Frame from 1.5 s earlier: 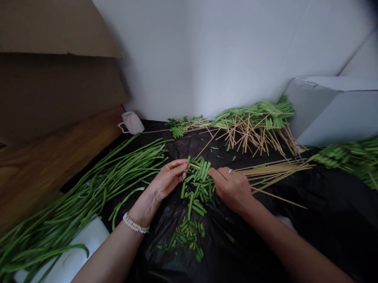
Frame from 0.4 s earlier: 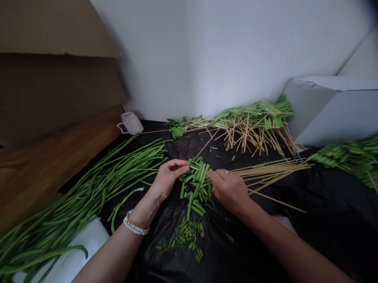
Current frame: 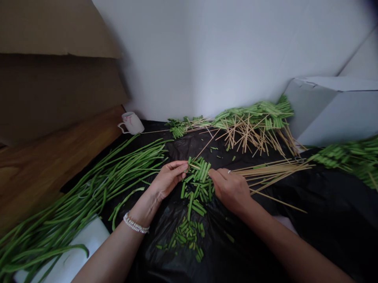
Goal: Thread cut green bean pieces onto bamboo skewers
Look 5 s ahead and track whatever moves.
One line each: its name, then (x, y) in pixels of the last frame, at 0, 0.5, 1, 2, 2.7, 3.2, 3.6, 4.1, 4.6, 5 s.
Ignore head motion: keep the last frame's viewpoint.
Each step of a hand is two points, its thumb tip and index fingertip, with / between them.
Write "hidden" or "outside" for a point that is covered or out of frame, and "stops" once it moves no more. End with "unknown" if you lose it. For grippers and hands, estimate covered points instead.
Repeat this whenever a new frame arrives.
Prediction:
cut green bean piece: hidden hidden hidden hidden (183, 169) (186, 161) stops
left hand: (189, 166)/(188, 164) (191, 168)/(190, 166) (192, 169)/(190, 168) (192, 167)/(193, 167) (184, 173)/(186, 172) (186, 163)/(186, 162) (188, 164)/(188, 163) (188, 164)/(189, 163) (190, 165)/(191, 165) (189, 165)/(191, 165)

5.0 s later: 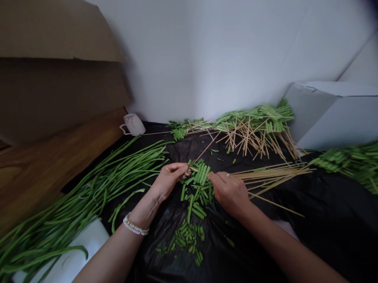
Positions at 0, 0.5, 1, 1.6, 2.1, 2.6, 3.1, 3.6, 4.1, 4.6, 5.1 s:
cut green bean piece: (189, 165) (190, 167) (191, 167) (191, 167) (191, 167) (191, 167) (191, 167) (192, 169) (195, 172) hidden hidden
left hand: (189, 167)/(191, 168) (191, 168)/(192, 169) (191, 170)/(193, 170) (191, 170)/(193, 171) (192, 170)/(192, 167) (192, 170)/(192, 168) (192, 171)/(193, 170) (194, 172)/(194, 171) (199, 177)/(195, 174) (180, 173)/(183, 173) (189, 189)/(179, 189)

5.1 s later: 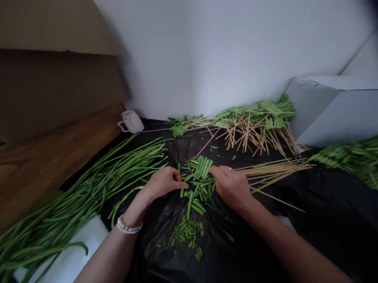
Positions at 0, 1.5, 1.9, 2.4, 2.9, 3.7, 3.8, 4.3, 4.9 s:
bamboo skewer with green bean pieces: (206, 167) (203, 170) (203, 170) (202, 171) (202, 171) (204, 156) stops
cut green bean piece: (179, 168) (185, 162) (188, 162) (188, 164) (190, 164) hidden hidden hidden hidden
left hand: (188, 185)/(179, 186) (186, 165)/(185, 161) (189, 167)/(187, 163) (190, 168)/(189, 166) (192, 171)/(190, 169) (184, 164)/(185, 163) (189, 168)/(193, 164) (194, 172)/(196, 172) (187, 164)/(187, 162)
right hand: (215, 173)/(212, 174) (213, 176)/(208, 176) (213, 177)/(208, 177) (213, 177)/(207, 178) (212, 179)/(207, 180) (222, 166)/(218, 161) (222, 166)/(218, 162) stops

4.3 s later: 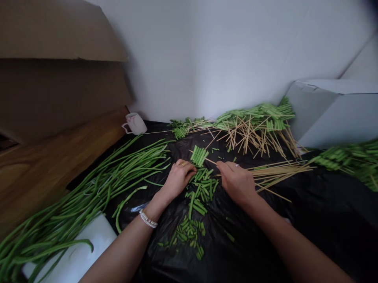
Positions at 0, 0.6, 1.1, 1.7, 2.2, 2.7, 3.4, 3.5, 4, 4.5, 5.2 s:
bamboo skewer with green bean pieces: (204, 158) (204, 157) (200, 162) (201, 163) (201, 164) (200, 165) stops
cut green bean piece: hidden (186, 166) (182, 155) (182, 154) (182, 155) (183, 156) (183, 157) (184, 157) (184, 158) stops
left hand: (196, 173)/(197, 173) (189, 165)/(189, 163) (183, 159)/(183, 156) (183, 158)/(184, 155) (184, 159)/(185, 156) (184, 159)/(186, 157) (185, 161)/(186, 161) (185, 161)/(186, 161) (186, 162)/(186, 163) stops
right hand: (222, 169)/(218, 165) (222, 169)/(217, 165) (219, 172)/(213, 168) (219, 172)/(213, 169) (219, 173)/(213, 171) (217, 174)/(212, 173) (218, 175)/(212, 175) (218, 174)/(212, 175) (218, 176)/(212, 177) stops

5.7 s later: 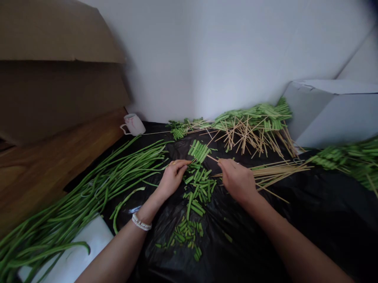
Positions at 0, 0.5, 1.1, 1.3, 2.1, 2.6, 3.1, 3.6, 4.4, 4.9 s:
bamboo skewer with green bean pieces: (206, 155) (202, 158) (199, 160) (199, 162) (184, 150) (246, 105) (251, 125) (250, 125) hidden hidden
bamboo skewer: hidden hidden hidden hidden hidden hidden hidden hidden (256, 173) (212, 168)
left hand: (190, 167)/(194, 163) (194, 172)/(198, 168) (194, 167)/(193, 169) (189, 162)/(190, 168) (170, 151)/(170, 154) (173, 150)/(179, 150) (180, 155)/(182, 153) (182, 156)/(184, 156) (187, 160)/(190, 161) (197, 172)/(202, 164)
right hand: (221, 166)/(218, 165) (219, 169)/(216, 168) (218, 172)/(212, 169) (217, 173)/(211, 170) (233, 161)/(226, 153) (255, 140)/(248, 143) (246, 147)/(241, 143) (255, 144)/(256, 137) (233, 170)/(232, 174) (223, 168)/(220, 170)

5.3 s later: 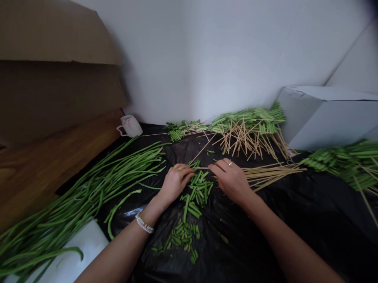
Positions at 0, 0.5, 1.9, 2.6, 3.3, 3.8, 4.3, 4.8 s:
bamboo skewer: (206, 168) (207, 167) (203, 170) (203, 171) (203, 173) (202, 173) stops
cut green bean piece: hidden (193, 175) (188, 163) (190, 164) (189, 165) (190, 166) (191, 166) (194, 171)
left hand: (195, 175)/(198, 173) (194, 177)/(198, 176) (189, 169)/(187, 165) (190, 169)/(189, 165) (189, 170)/(188, 167) (190, 172)/(189, 169) (191, 172)/(189, 170) (196, 175)/(194, 173)
right hand: (217, 171)/(209, 168) (220, 171)/(209, 166) (214, 175)/(206, 169) (213, 176)/(206, 173) (216, 179)/(207, 177) (215, 179)/(208, 180) (213, 179)/(207, 178) (207, 181)/(206, 184)

